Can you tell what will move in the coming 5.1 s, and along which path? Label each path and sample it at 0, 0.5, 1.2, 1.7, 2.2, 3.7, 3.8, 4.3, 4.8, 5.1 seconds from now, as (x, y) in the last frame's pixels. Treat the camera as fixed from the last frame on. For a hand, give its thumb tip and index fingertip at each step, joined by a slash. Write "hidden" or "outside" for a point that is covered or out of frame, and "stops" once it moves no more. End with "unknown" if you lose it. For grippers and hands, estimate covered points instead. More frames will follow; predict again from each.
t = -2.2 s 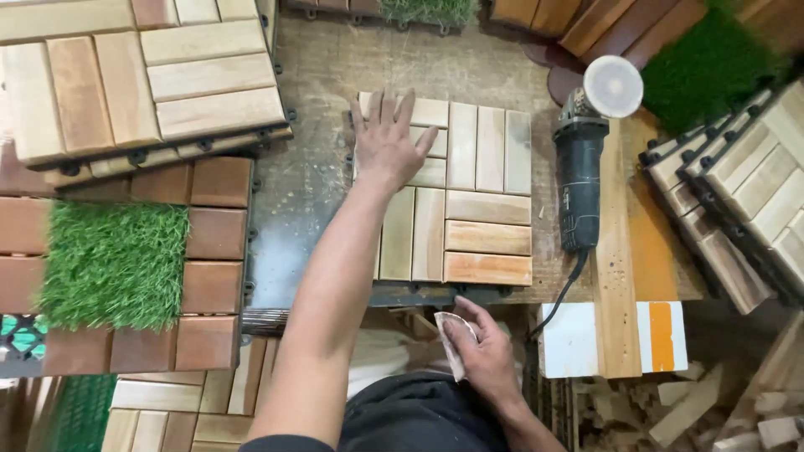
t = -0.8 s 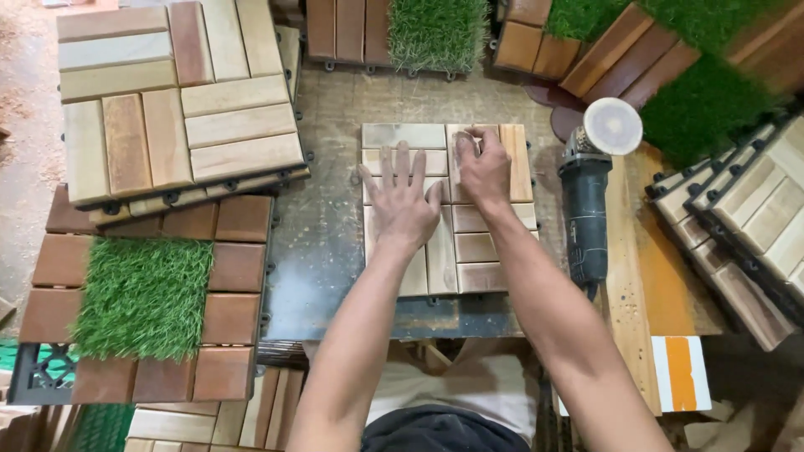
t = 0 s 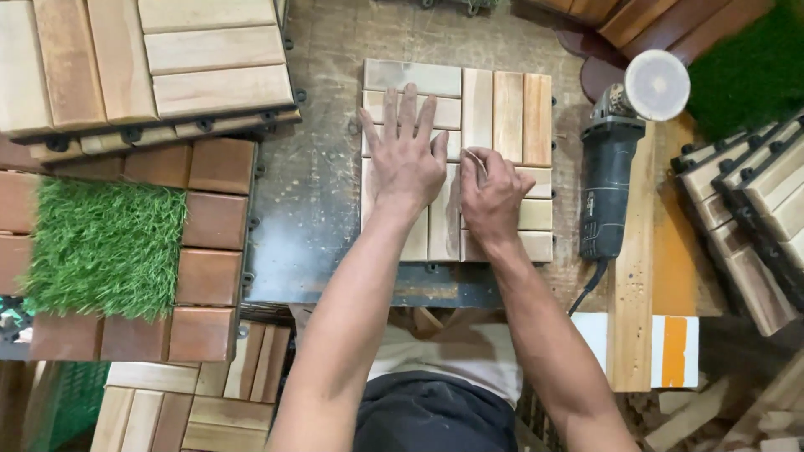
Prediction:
folded piece of sandpaper: (476, 166) (474, 264) (490, 106) (479, 65) (477, 150) (467, 312) (476, 306) (534, 186) (487, 91) (477, 114)
left hand: (451, 134)/(434, 99) (448, 137)/(433, 97) (449, 136)/(431, 103) (447, 136)/(430, 102) (448, 134)/(431, 100) (437, 100)/(392, 60) (425, 112)/(374, 90) (422, 227)/(361, 222) (443, 163)/(399, 122) (446, 159)/(399, 118)
right hand: (462, 161)/(466, 152) (460, 257)/(464, 245) (473, 94)/(476, 94) (467, 57)/(470, 56) (464, 143)/(469, 137) (473, 302)/(498, 270) (484, 291)/(508, 267) (549, 155)/(555, 141) (473, 86)/(473, 78) (462, 104)/(462, 103)

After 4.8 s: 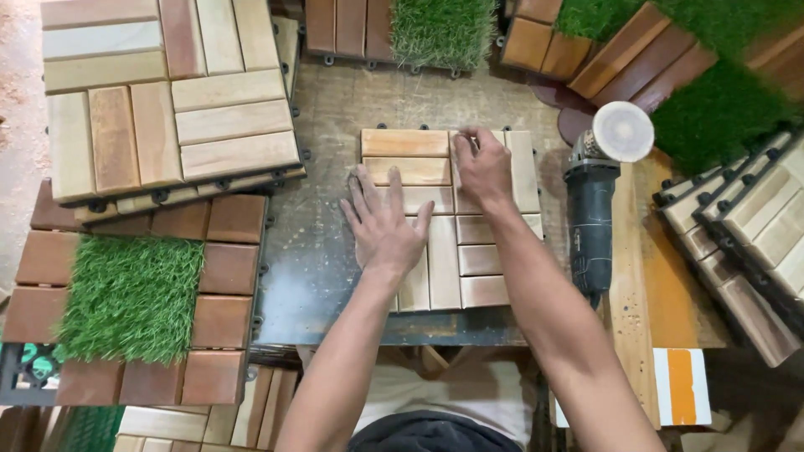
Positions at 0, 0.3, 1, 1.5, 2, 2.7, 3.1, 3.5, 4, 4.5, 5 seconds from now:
folded piece of sandpaper: (471, 142) (464, 162) (472, 238) (466, 311) (473, 232) (469, 204) (466, 293) (479, 363) (524, 340) (434, 361) (401, 258)
left hand: (435, 206)/(393, 172) (437, 203)/(393, 169) (438, 206)/(397, 171) (438, 206)/(396, 172) (437, 205)/(396, 170) (436, 200)/(395, 169) (437, 202)/(393, 172) (432, 205)/(392, 169) (429, 261)/(379, 222) (428, 191)/(406, 154) (431, 193)/(413, 157)
right hand: (458, 138)/(458, 131) (449, 154)/(450, 152) (459, 231)/(454, 223) (458, 311)/(456, 294) (479, 210)/(479, 201) (456, 198)/(457, 192) (456, 284)/(459, 272) (482, 355)/(481, 334) (530, 317)/(529, 309) (433, 358)/(425, 345) (389, 253)/(387, 251)

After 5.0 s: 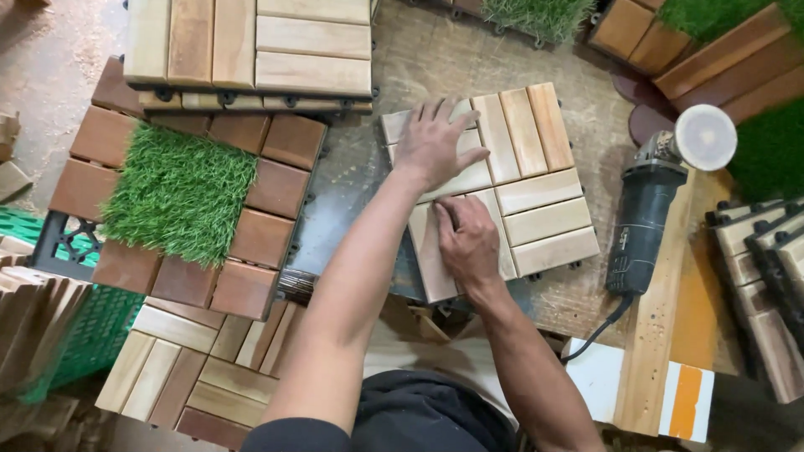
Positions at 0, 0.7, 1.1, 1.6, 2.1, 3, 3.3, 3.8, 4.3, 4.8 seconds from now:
folded piece of sandpaper: (448, 213) (486, 288) (484, 203) (504, 296) (571, 264) (441, 371) (487, 277) (479, 226) (496, 324) (443, 204)
left hand: (489, 156)/(479, 117) (489, 148)/(474, 112) (465, 130)/(430, 93) (466, 130)/(430, 96) (464, 149)/(432, 109) (519, 176)/(521, 130) (486, 152)/(455, 110) (482, 143)/(452, 103) (478, 143)/(451, 105) (460, 131)/(449, 109)
right hand: (438, 206)/(436, 204) (483, 275)/(481, 264) (471, 197)/(466, 194) (494, 297)/(493, 282) (562, 241)/(603, 225) (430, 349)/(449, 302) (475, 258)/(474, 248) (468, 221)/(464, 218) (497, 316)/(492, 303) (437, 193)/(434, 190)

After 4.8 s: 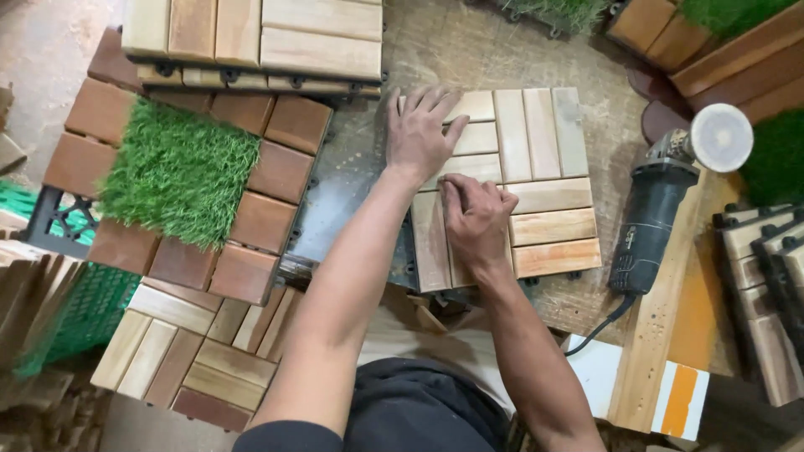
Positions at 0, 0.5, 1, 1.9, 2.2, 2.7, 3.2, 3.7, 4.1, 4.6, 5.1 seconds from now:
folded piece of sandpaper: (451, 195) (459, 307) (455, 201) (588, 233) (583, 236) (504, 307) (497, 218) (515, 293) (502, 225) (509, 279) (504, 237)
left hand: (470, 119)/(461, 96) (467, 117)/(461, 92) (468, 116)/(461, 90) (488, 170)/(463, 126) (481, 210)/(454, 166) (498, 167)/(503, 125) (479, 160)/(454, 121) (478, 160)/(448, 119) (485, 161)/(461, 116) stops
right hand: (445, 183)/(442, 180) (457, 303)/(456, 292) (447, 196)/(442, 186) (609, 219)/(614, 206) (603, 219)/(607, 208) (510, 292)/(507, 274) (491, 207)/(484, 201) (508, 283)/(504, 279) (493, 212)/(492, 210) (501, 271)/(499, 267) (493, 226)/(492, 223)

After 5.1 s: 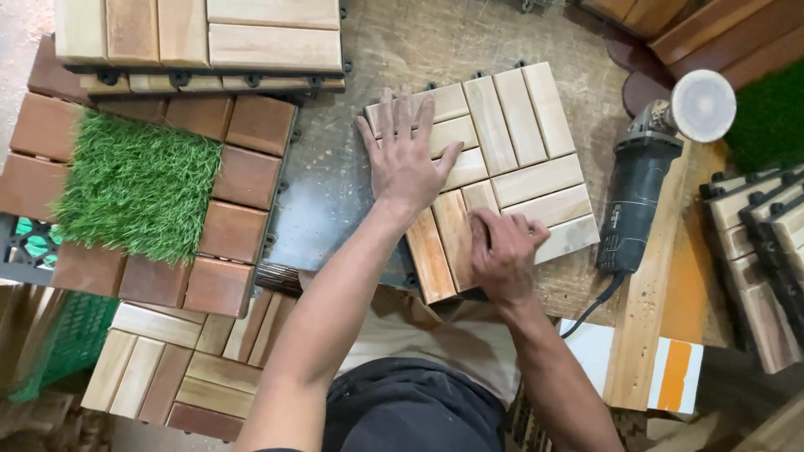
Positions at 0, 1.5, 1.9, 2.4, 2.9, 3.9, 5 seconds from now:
folded piece of sandpaper: (482, 227) (498, 261) (499, 261) (487, 183) (500, 251) (470, 268) (459, 247)
left hand: (461, 148)/(432, 101) (465, 128)/(439, 86) (464, 127)/(439, 84) (464, 122)/(441, 80) (464, 124)/(440, 84) (460, 123)/(439, 82) (457, 118)/(438, 83)
right hand: (471, 216)/(470, 213) (482, 253)/(483, 244) (481, 259)/(489, 253) (469, 175)/(476, 178) (481, 241)/(490, 242) (469, 264)/(471, 258) (443, 237)/(447, 241)

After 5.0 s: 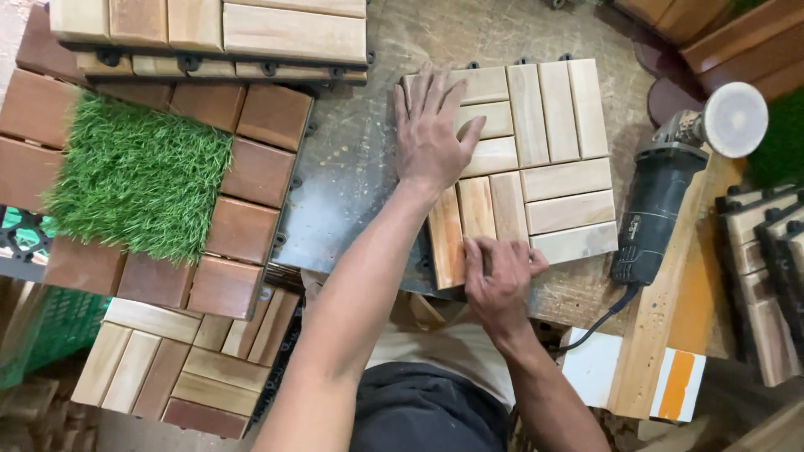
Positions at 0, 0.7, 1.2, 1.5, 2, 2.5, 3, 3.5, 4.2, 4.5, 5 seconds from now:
light wooden slatted deck tile: (519, 169) (520, 169) (520, 167) (520, 168) (521, 168) (520, 168) (522, 169) (520, 169) (495, 185) stops
folded piece of sandpaper: (481, 255) (484, 277) (478, 200) (485, 271) (480, 190) (486, 269) (478, 206) (533, 287) (559, 277) (495, 312) (504, 306)
left hand: (484, 118)/(466, 80) (474, 112)/(467, 85) (474, 108)/(469, 86) (473, 110)/(467, 87) (475, 108)/(470, 87) (473, 110)/(467, 86) (475, 109)/(469, 85) (466, 113)/(460, 82) (449, 167)/(423, 125) (494, 137)/(480, 89) (446, 160)/(400, 122)
right hand: (466, 244)/(469, 248) (470, 266)/(469, 269) (465, 193)/(464, 195) (472, 265)/(473, 263) (467, 177)/(468, 181) (469, 258)/(472, 259) (464, 190)/(468, 197) (542, 261)/(543, 261) (549, 265)/(556, 271) (487, 306)/(492, 303) (488, 297)/(492, 294)

